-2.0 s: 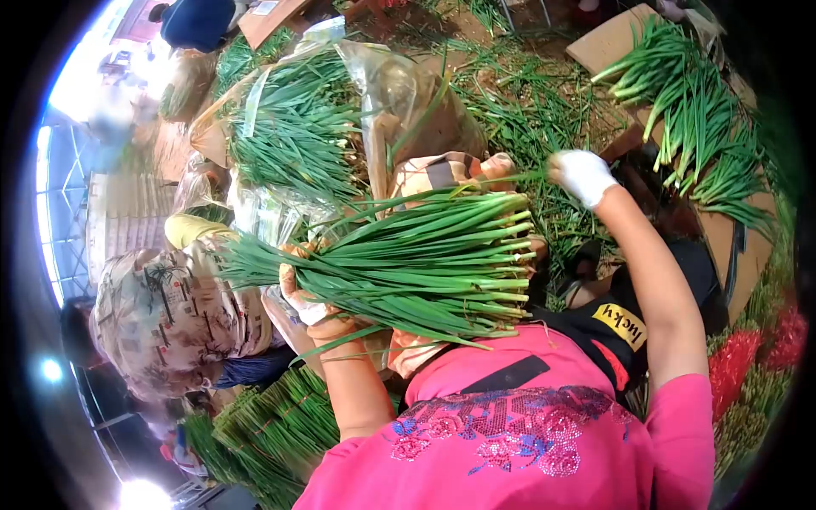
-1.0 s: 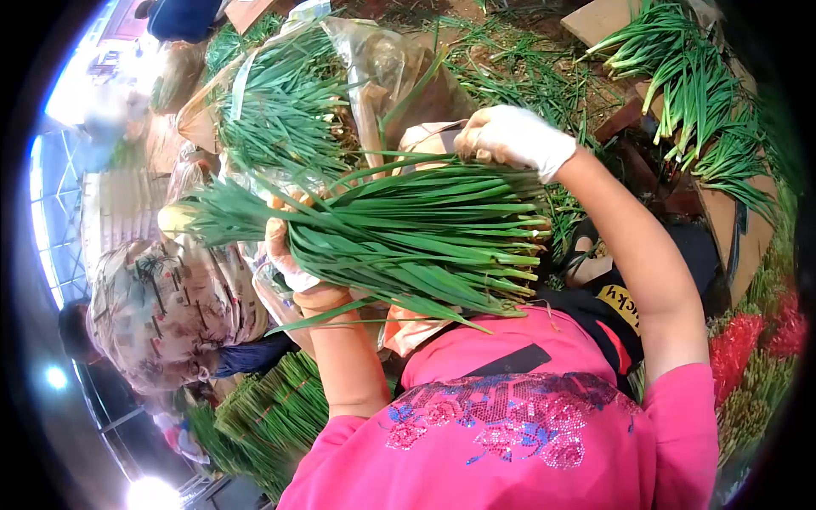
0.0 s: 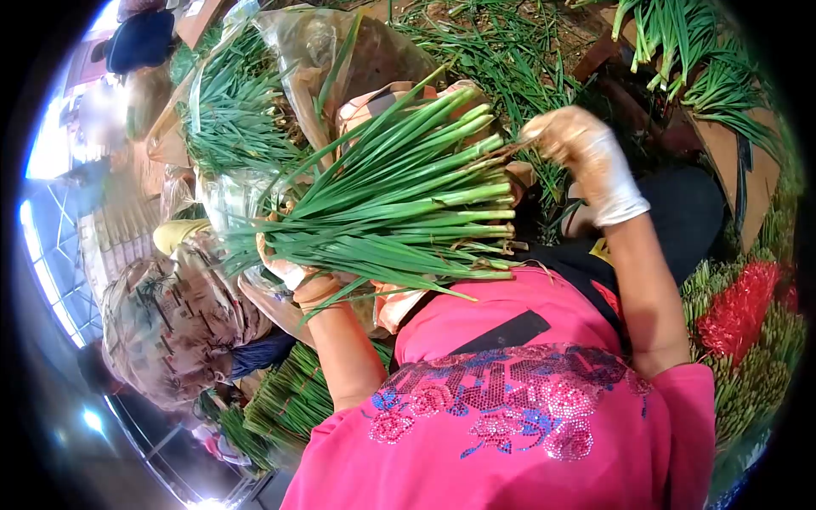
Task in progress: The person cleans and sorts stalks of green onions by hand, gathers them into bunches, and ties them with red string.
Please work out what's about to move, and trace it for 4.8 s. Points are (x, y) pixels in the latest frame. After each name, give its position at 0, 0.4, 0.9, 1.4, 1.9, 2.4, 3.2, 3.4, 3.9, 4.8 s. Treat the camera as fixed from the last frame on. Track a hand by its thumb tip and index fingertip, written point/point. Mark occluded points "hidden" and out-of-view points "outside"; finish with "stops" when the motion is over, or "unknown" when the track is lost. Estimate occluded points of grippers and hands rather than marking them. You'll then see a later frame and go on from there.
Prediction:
bunch of green onions: (383, 207) (372, 210) (364, 202) (375, 195) (384, 193) (391, 188) (385, 200) (380, 201) (365, 205) (376, 200)
left hand: (263, 235)/(268, 212) (249, 243)/(258, 212) (241, 229)/(248, 203) (254, 232)/(263, 207) (269, 234)/(276, 214) (271, 233)/(287, 215) (263, 239)/(270, 218) (256, 242)/(267, 213) (245, 238)/(260, 207) (256, 236)/(253, 214)
right hand: (554, 132)/(542, 124) (479, 167)/(495, 160) (577, 46)/(548, 45) (484, 221)/(447, 201) (713, 107)/(693, 91) (635, 128)/(609, 125) (738, 97)/(716, 73) (524, 171)/(521, 159) (501, 114)/(489, 116) (555, 112)/(559, 107)

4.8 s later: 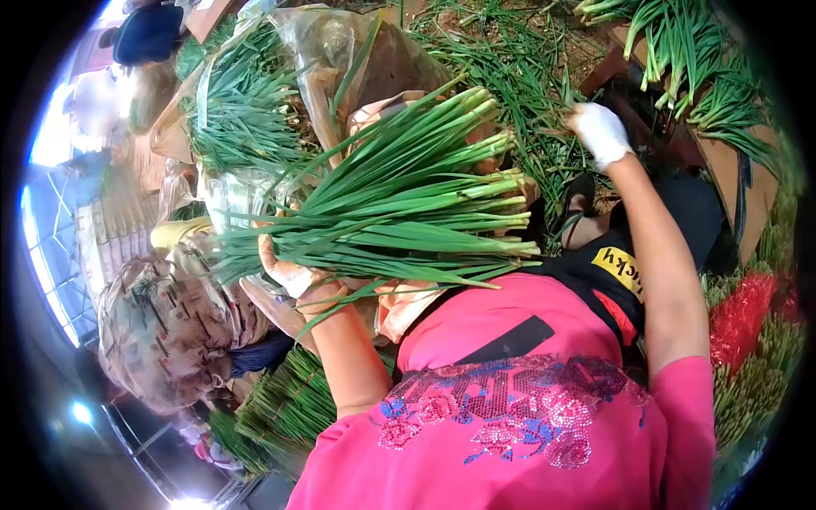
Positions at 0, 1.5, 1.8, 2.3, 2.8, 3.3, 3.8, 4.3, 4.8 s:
bunch of green onions: (389, 207) (402, 197) (387, 208) (391, 204) (399, 202) (388, 198) (403, 183) (401, 179) (395, 193)
left hand: (264, 239)/(261, 215) (291, 234)/(294, 215) (276, 237)/(276, 214) (272, 234)/(271, 211) (279, 234)/(281, 213) (276, 234)/(284, 215) (298, 235)/(314, 210) (304, 233)/(321, 211) (254, 229)/(269, 201)
right hand: (568, 126)/(571, 121) (611, 136)/(602, 120) (466, 207)/(468, 191) (580, 138)/(574, 128) (653, 126)/(635, 101) (557, 242)/(556, 242) (502, 254)/(499, 232) (564, 218)/(561, 210) (616, 147)/(599, 150)

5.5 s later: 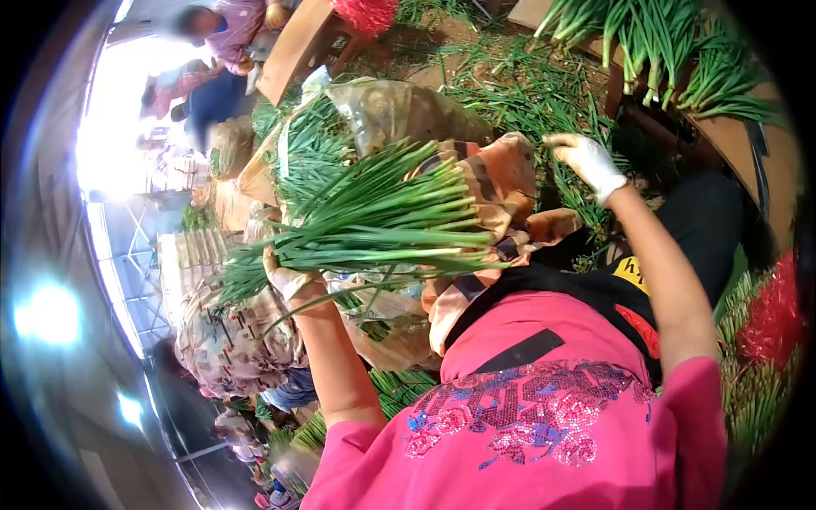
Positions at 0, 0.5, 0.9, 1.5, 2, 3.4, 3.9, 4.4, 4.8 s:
bunch of green onions: (370, 223) (294, 202) (323, 123) (671, 106) (675, 120) (688, 132) (702, 137) (738, 125) (724, 120)
left hand: (266, 250)/(278, 228) (204, 216)/(208, 204) (242, 51)/(268, 15) (381, 140)/(398, 127) (543, 185)/(538, 182) (610, 173)/(606, 166) (559, 161)/(562, 143) (602, 163)/(615, 196) (582, 187)/(593, 192)
right hand: (555, 153)/(549, 142) (598, 235)/(581, 195) (353, 171)/(334, 36) unknown

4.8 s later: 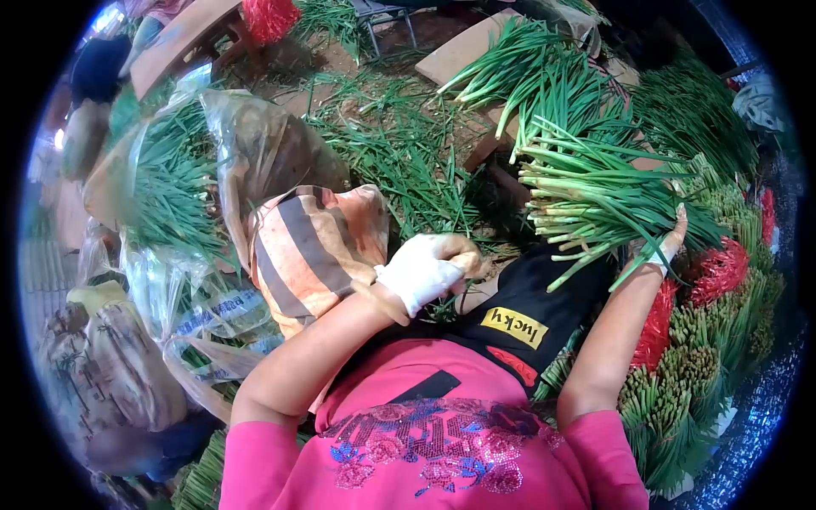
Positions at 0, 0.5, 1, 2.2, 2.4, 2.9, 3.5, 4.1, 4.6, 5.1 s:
bunch of green onions: (606, 198) (587, 212) (565, 203) (567, 210) (569, 208) (562, 224) (548, 220) (583, 237) (563, 257) (619, 283)
left hand: (478, 258)/(485, 261) (497, 224)/(506, 229) (491, 218)/(483, 211) (386, 218)/(395, 219) (455, 263)/(493, 246) (491, 254)/(499, 238) (440, 304)/(464, 282) (406, 268)/(410, 263) (479, 289)/(479, 277) (534, 287)/(516, 260)
right hand: (682, 202)/(666, 185) (668, 202)/(652, 183) (647, 197)/(632, 178) (652, 199)/(639, 182) (644, 187)/(629, 175) (630, 188)/(616, 163) (635, 197)/(623, 176) (668, 241)/(658, 216) (654, 248)/(645, 222) (704, 277)/(703, 233)

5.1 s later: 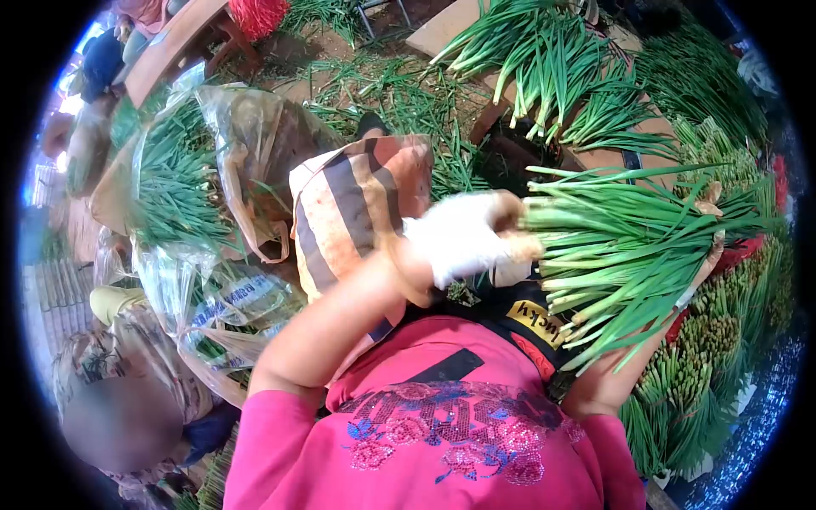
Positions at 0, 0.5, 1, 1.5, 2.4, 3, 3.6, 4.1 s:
bunch of green onions: (631, 245) (640, 235) (673, 248) (671, 254) (653, 241) (645, 254) (634, 268) (689, 282)
single green onion stalk: hidden hidden hidden hidden hidden hidden (484, 181) (268, 173)
left hand: (536, 247)/(517, 221) (527, 255)/(542, 231) (336, 162)/(361, 140) (605, 232)/(633, 229) (550, 199)/(544, 176) (547, 250)/(528, 219) (369, 137)/(368, 134) (124, 145)/(138, 124)
right hand: (720, 236)/(716, 189) (732, 234)/(731, 185) (757, 262)/(757, 226) (748, 249)/(747, 205) (746, 240)/(736, 186) (746, 239)/(741, 179) (737, 256)/(735, 202) (779, 281)/(781, 226)

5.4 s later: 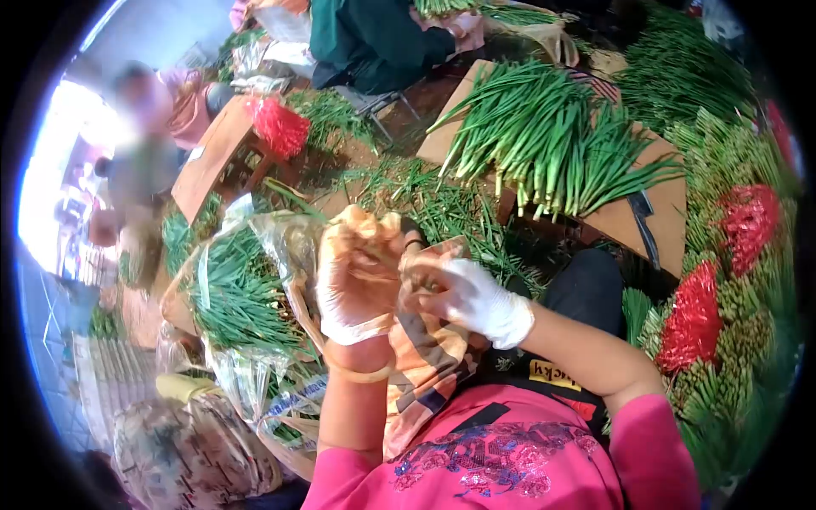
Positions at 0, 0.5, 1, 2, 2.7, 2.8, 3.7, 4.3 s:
single green onion stalk: (402, 261) (648, 27) hidden hidden hidden hidden hidden hidden
left hand: (328, 236)/(346, 208) (317, 202)/(314, 178) (460, 111)/(446, 97) (510, 118)/(498, 120) (503, 125)/(492, 122) (487, 115)/(471, 99) (519, 120)/(512, 105) (511, 99)/(504, 102)
right hand: (418, 298)/(406, 262) (624, 37)/(603, 19) (517, 105)/(526, 101) (530, 80)/(529, 88) (501, 103)/(507, 100) (497, 106)/(502, 103) (527, 102)/(530, 105) (521, 102)/(521, 103)

